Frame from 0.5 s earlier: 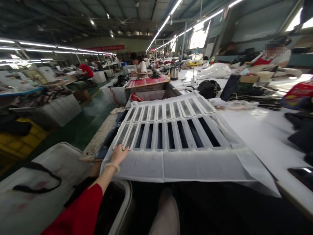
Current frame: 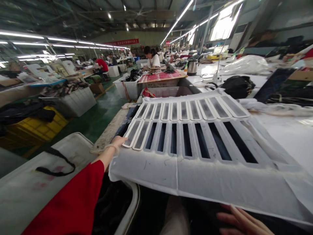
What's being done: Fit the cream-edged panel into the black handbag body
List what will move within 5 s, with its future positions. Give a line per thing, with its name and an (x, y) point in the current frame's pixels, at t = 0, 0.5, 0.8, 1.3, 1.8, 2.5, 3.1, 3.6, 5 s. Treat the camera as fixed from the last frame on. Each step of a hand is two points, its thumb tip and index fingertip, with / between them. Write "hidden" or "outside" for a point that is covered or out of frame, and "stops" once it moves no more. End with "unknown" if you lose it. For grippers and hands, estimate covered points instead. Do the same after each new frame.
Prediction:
cream-edged panel with black lining: (132, 133) (128, 123) (130, 119) (127, 121) hidden hidden hidden hidden hidden
left hand: (127, 136)/(125, 137) (120, 124)/(122, 125) (122, 124)/(122, 126) (121, 133)/(122, 135) unknown

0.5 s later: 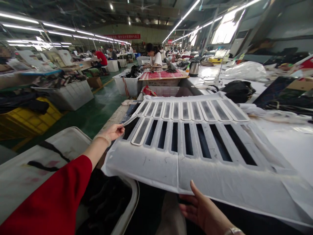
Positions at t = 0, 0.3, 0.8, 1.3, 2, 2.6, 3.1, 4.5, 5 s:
cream-edged panel with black lining: (130, 121) (134, 117) (136, 118) outside hidden hidden hidden hidden hidden
left hand: (122, 120)/(123, 122) (125, 121)/(125, 123) (129, 131)/(129, 133) unknown

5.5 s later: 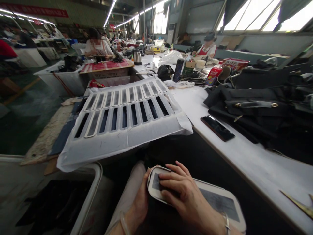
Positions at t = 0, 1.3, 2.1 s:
right hand: (163, 191)/(158, 190) (161, 186)/(158, 192) (168, 194)/(156, 180)

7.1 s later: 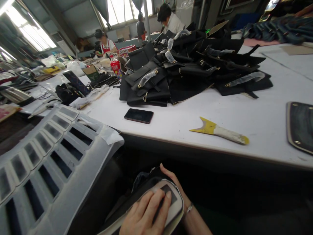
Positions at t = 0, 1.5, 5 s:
black handbag body with cream rim: (144, 212) (148, 228) outside
cream-edged panel with black lining: hidden (139, 223) outside
right hand: (160, 167)/(159, 183) (168, 194)/(171, 208) (133, 204)/(136, 180)

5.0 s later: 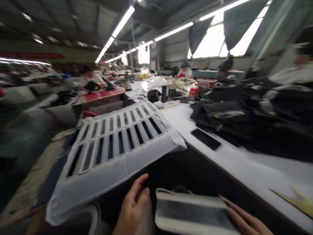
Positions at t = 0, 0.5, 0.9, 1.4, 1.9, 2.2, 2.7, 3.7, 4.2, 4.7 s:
black handbag body with cream rim: (193, 219) (194, 233) (192, 217) (197, 233) (196, 227) (198, 225) (196, 226) (215, 215) (215, 216) (203, 207)
cream-edged panel with black lining: (194, 214) (189, 216) (191, 212) (194, 215) (196, 214) (196, 215) (196, 217) (215, 213) (217, 217) (206, 210)
left hand: (144, 190)/(145, 178) (155, 192)/(153, 186) unknown
right hand: (209, 193)/(199, 182) (237, 213)/(221, 199) (233, 210)/(219, 197) (220, 187)/(213, 202) (188, 178)/(197, 190) (191, 199)/(196, 203) (186, 200)/(187, 202) unknown

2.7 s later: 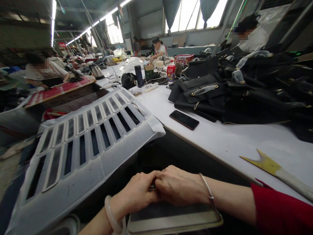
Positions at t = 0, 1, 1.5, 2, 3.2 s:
black handbag body with cream rim: (172, 221) (191, 202) (192, 202) (180, 197) (172, 220)
cream-edged panel with black lining: (172, 210) (192, 200) (193, 202) (183, 199) (170, 208)
left hand: (161, 196)/(164, 184) (189, 184)/(198, 183) (183, 186)/(197, 182) (185, 191)/(198, 184) (143, 183)/(146, 177)

